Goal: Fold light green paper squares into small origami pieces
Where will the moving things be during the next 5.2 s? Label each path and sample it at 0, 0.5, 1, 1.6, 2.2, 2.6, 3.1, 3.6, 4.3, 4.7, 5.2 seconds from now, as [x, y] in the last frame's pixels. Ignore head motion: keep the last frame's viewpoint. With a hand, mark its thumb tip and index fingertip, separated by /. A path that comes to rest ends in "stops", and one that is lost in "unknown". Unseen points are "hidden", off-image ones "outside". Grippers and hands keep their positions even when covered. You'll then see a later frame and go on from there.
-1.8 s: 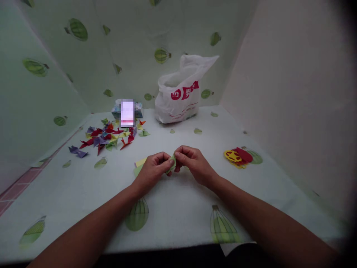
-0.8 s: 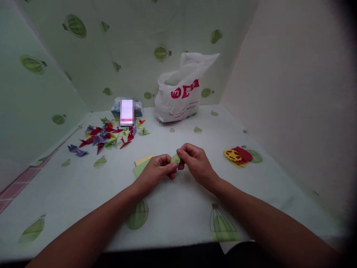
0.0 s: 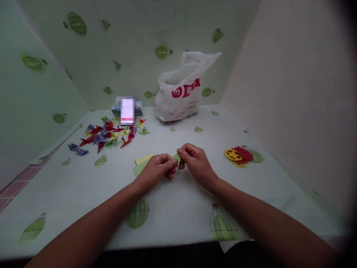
light green folded origami paper: [176, 158] [179, 156] [178, 158] [177, 158] [172, 150] [174, 152] [175, 154] [174, 155] [174, 157] [173, 156] [170, 154]
left hand: [179, 160]/[173, 168] [179, 160]/[176, 167] [177, 156]/[176, 167] [179, 162]/[173, 169] [174, 155]/[171, 162] [171, 150]/[172, 156] [172, 152]/[174, 157] [172, 152]/[173, 157] [173, 153]/[174, 158] [175, 156]/[172, 159] [174, 155]/[170, 159]
right hand: [176, 149]/[181, 158] [179, 145]/[184, 154] [178, 147]/[183, 154] [175, 150]/[180, 162] [177, 150]/[174, 148] [175, 152]/[179, 157] stops

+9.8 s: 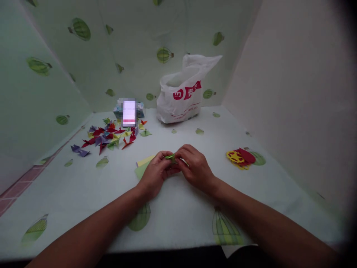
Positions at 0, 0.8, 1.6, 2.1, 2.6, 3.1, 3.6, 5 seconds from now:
left hand: [174, 159]/[172, 156] [171, 159]/[173, 157] [169, 153]/[169, 150] [170, 154]/[170, 150] [169, 153]/[169, 147] [171, 152]/[176, 149] [172, 153]/[175, 151] [176, 158]/[176, 149]
right hand: [179, 158]/[177, 164] [175, 161]/[171, 166] [173, 163]/[168, 168] [171, 164]/[168, 169] [172, 165]/[169, 170] [177, 159]/[174, 163] [175, 162]/[170, 164] [173, 157]/[178, 158]

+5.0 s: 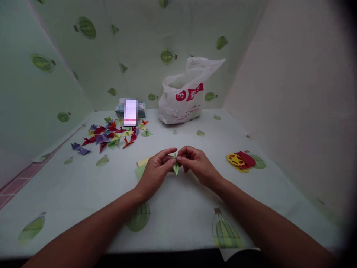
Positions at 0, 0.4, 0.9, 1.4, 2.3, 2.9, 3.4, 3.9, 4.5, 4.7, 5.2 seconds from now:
light green folded origami paper: [176, 164] [177, 165] [175, 165] [176, 166] [176, 166] [175, 167] [175, 169] [175, 173] [176, 169] [174, 165] [173, 154]
left hand: [178, 158]/[178, 150] [179, 160]/[178, 149] [179, 159]/[177, 163] [178, 158]/[177, 164] [177, 158]/[177, 165] [177, 158]/[176, 165] [178, 159]/[177, 166] [180, 167]/[177, 169] [177, 162]/[175, 166] [175, 159]/[173, 161] [171, 156]/[165, 158]

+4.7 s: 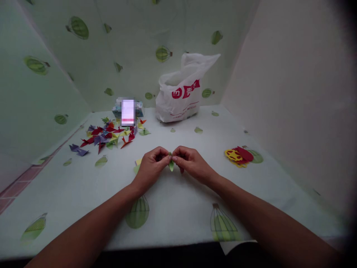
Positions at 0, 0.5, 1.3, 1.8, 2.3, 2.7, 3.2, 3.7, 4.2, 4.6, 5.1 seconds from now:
light green folded origami paper: [171, 162] [170, 152] [174, 152] [173, 158] [172, 159] [172, 158] [172, 158] [172, 159] [172, 159] [173, 161] [174, 163]
left hand: [172, 156]/[170, 159] [168, 153]/[162, 156] [175, 155]/[168, 156] [173, 153]/[175, 155] [173, 153]/[174, 156] [174, 155]/[174, 155] [174, 154]/[174, 156] [174, 155]/[176, 156] [174, 155]/[176, 157] [175, 156]/[176, 160] [177, 158]/[177, 166]

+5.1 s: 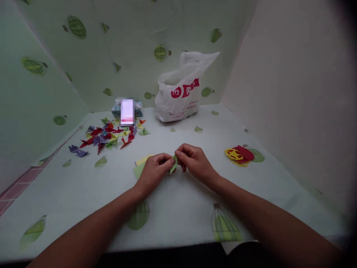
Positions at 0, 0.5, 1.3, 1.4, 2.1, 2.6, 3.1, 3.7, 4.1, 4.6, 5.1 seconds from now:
light green folded origami paper: [174, 164] [174, 165] [171, 160] [170, 161] [172, 158] [171, 161] [173, 152] [171, 151] [171, 153] stops
left hand: [177, 158]/[177, 166] [177, 159]/[178, 166] [174, 158]/[172, 158] [173, 158]/[171, 156] [173, 156]/[169, 154] [172, 154]/[170, 159] [172, 155]/[171, 157] [174, 156]/[167, 151] [174, 156]/[166, 151] [171, 155]/[166, 151] [173, 155]/[171, 157]
right hand: [175, 153]/[178, 159] [174, 154]/[178, 161] [172, 157]/[175, 160] [172, 158]/[174, 159] [172, 156]/[177, 154] [171, 157]/[177, 155] [175, 152]/[178, 154] [172, 155]/[178, 151] [172, 155]/[178, 153] [174, 153]/[176, 155] [173, 157]/[178, 159]

